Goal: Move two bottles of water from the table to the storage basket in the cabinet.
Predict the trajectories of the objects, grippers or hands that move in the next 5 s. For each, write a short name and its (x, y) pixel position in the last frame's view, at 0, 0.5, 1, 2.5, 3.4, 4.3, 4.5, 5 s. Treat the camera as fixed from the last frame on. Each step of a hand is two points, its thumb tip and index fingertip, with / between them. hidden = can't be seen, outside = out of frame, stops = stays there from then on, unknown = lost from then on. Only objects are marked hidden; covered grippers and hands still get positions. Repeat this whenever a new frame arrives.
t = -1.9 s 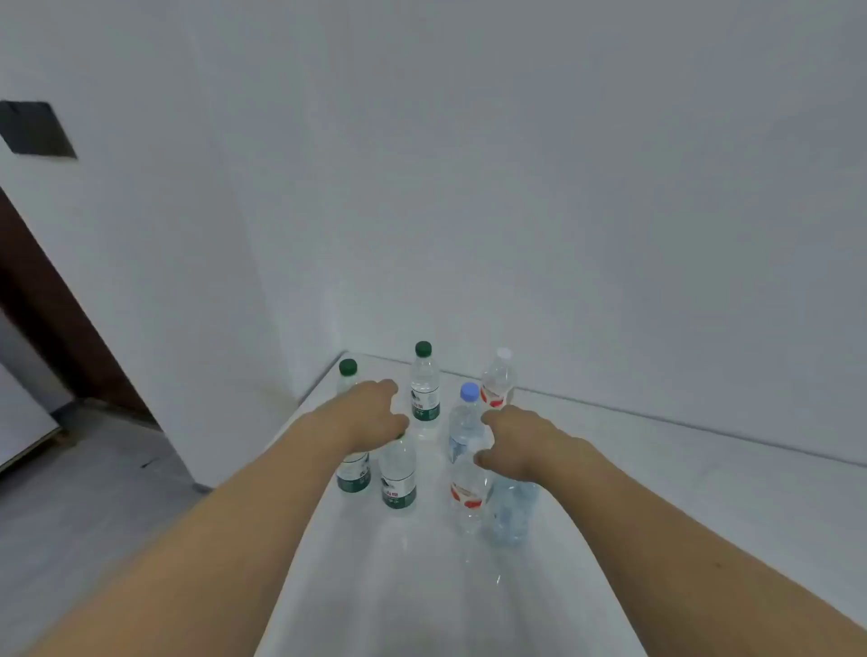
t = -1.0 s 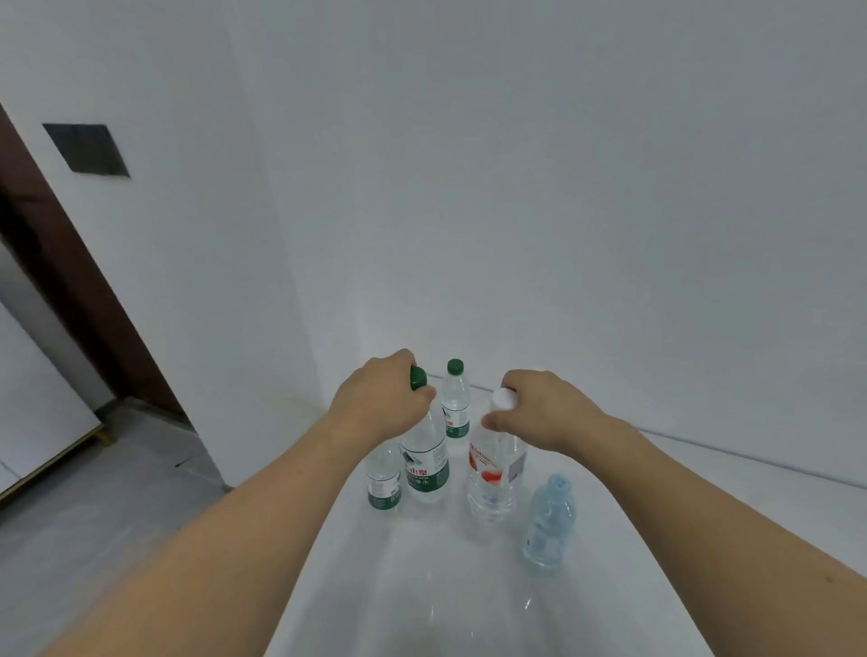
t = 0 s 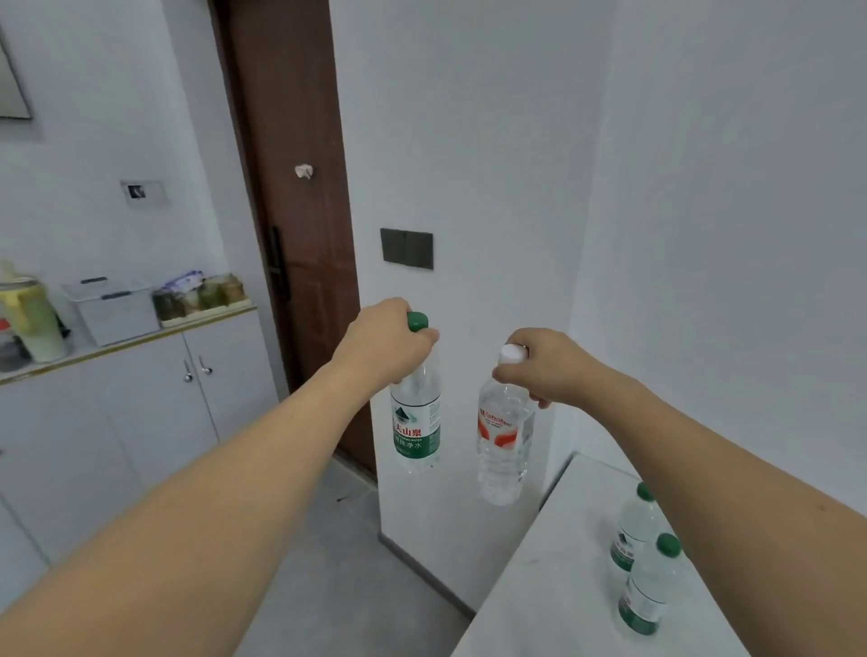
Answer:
green-capped water bottle: (416, 397) (271, 445) (163, 477) (41, 281) (41, 228) (78, 267) (83, 275) (90, 283)
white-capped water bottle with red label: (505, 427) (369, 435) (279, 454) (98, 283) (79, 231) (104, 272) (106, 277) (110, 281)
left hand: (431, 325)/(413, 331) (274, 358)/(255, 371) (162, 373)/(133, 390) (47, 245)/(32, 252) (42, 203)/(30, 206) (79, 254)/(78, 255) (89, 263)/(84, 263) (92, 271)/(91, 272)
right hand: (500, 371)/(506, 367) (349, 377)/(353, 367) (246, 391)/(256, 378) (88, 259)/(95, 257) (79, 213)/(88, 214) (100, 259)/(108, 258) (101, 263)/(109, 263) (105, 268)/(113, 267)

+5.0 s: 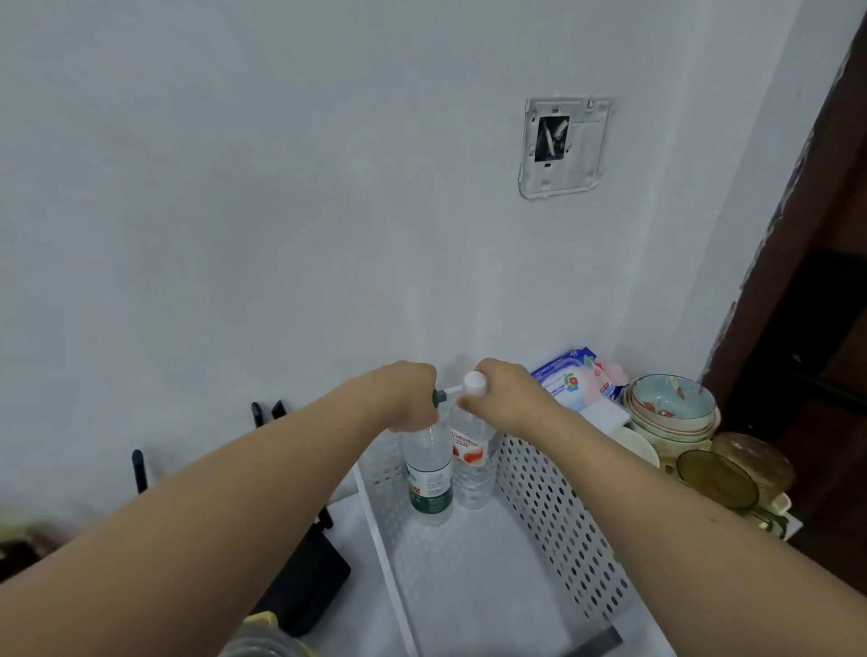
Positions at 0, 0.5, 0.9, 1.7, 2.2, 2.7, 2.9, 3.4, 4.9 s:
green-capped water bottle: (429, 463) (441, 476) stops
left hand: (428, 407)/(420, 399) (447, 363)/(429, 346) (601, 329)/(569, 296) outside unknown
right hand: (460, 396)/(473, 386) (503, 383)/(519, 352) (770, 403)/(785, 347) unknown

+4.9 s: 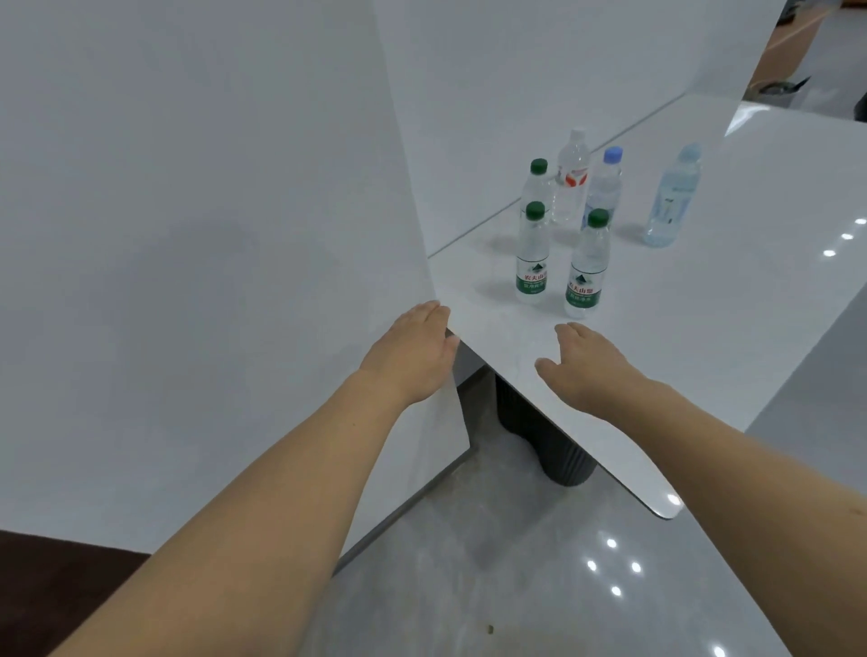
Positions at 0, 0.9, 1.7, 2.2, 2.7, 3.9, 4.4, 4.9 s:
green-capped water bottle: (588, 264) (588, 264) (586, 260) (596, 238) (575, 211) hidden hidden hidden
left hand: (449, 334)/(443, 306) (537, 255)/(512, 238) (549, 208)/(529, 212) (543, 213)/(533, 219) (521, 157)/(497, 178) unknown
right hand: (545, 355)/(562, 336) (619, 244)/(625, 240) (587, 223)/(584, 225) (590, 193)/(590, 195) (556, 146)/(555, 155) unknown

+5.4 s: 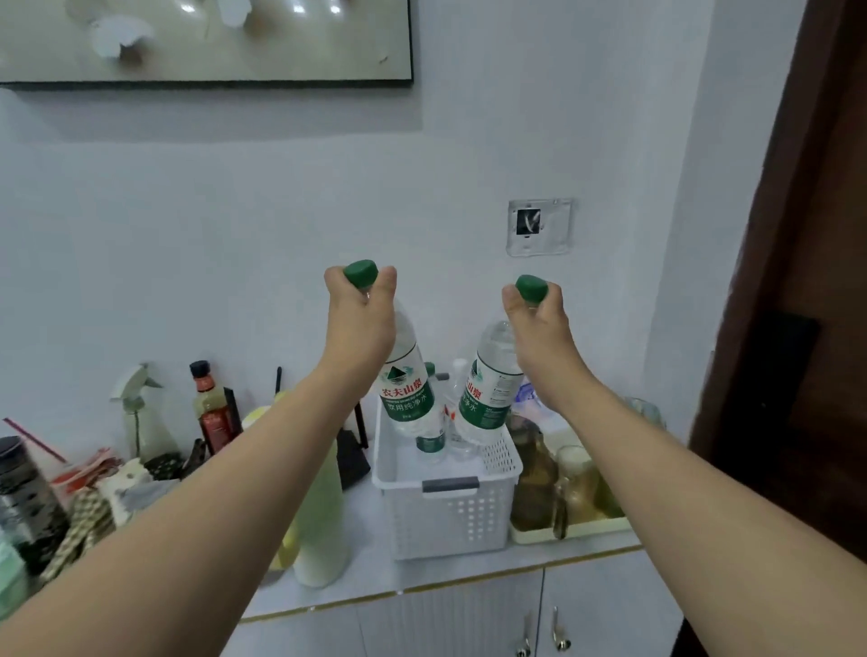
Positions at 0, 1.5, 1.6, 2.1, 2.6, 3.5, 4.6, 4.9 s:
green-capped water bottle: (397, 355) (409, 406) (410, 405) (411, 390) (411, 398) stops
green-capped water bottle: (494, 368) (454, 422) (452, 422) (451, 423) (458, 414) (461, 424) stops
left hand: (386, 263)/(369, 266) (413, 377)/(405, 374) (413, 376)/(405, 372) (417, 361)/(411, 358) (417, 370)/(410, 364) (438, 348)/(431, 333) (335, 335)/(323, 313) (335, 340)/(324, 318)
right hand: (506, 284)/(516, 283) (440, 396)/(445, 389) (437, 397)/(442, 392) (440, 396)/(444, 387) (451, 388)/(458, 380) (488, 368)/(502, 346) (425, 360)/(444, 330) (426, 361)/(446, 330)

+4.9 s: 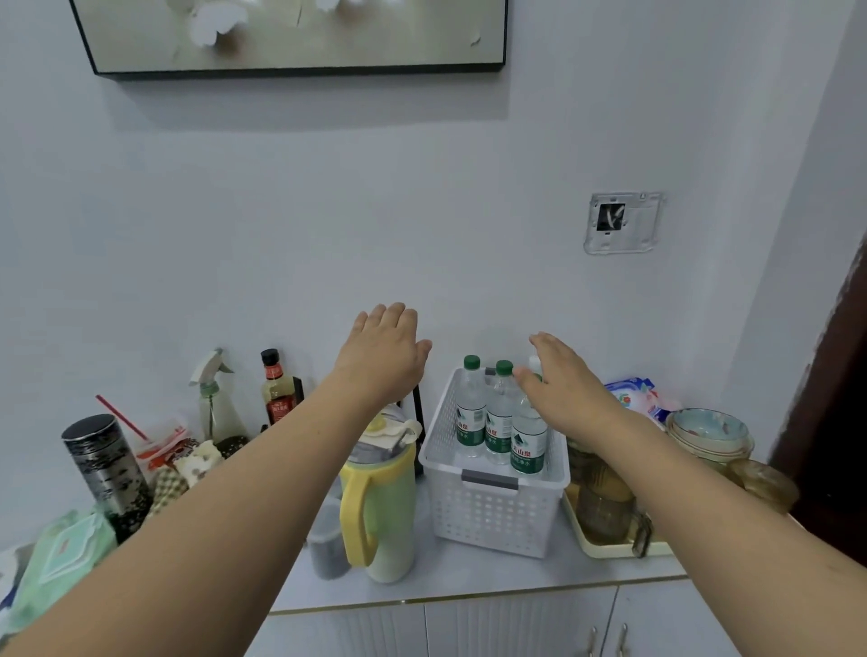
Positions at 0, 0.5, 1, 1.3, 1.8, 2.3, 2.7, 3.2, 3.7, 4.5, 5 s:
left hand: (423, 338)/(408, 315) (533, 334)/(518, 309) (677, 362)/(663, 334) outside unknown
right hand: (518, 365)/(534, 333) (636, 369)/(652, 339) (833, 422)/outside outside unknown

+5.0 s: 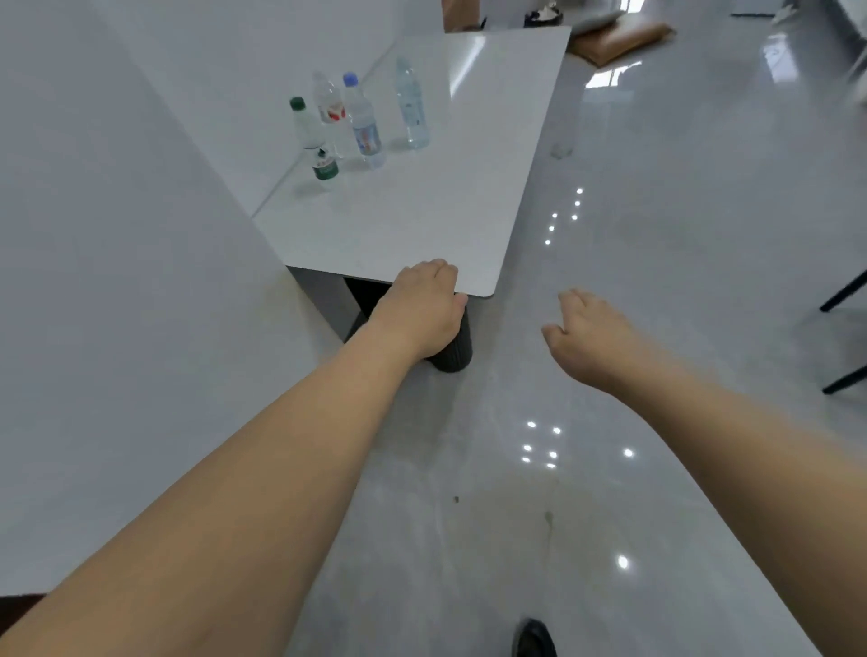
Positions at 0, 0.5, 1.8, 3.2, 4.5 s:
left hand: (456, 292)/(444, 280) (566, 309)/(555, 293) (590, 167)/(581, 157) (586, 63)/(576, 59) (386, 86)/(362, 98)
right hand: (553, 318)/(567, 300) (630, 341)/(643, 328) (638, 183)/(646, 173) (628, 67)/(629, 67) (412, 65)/(403, 57)

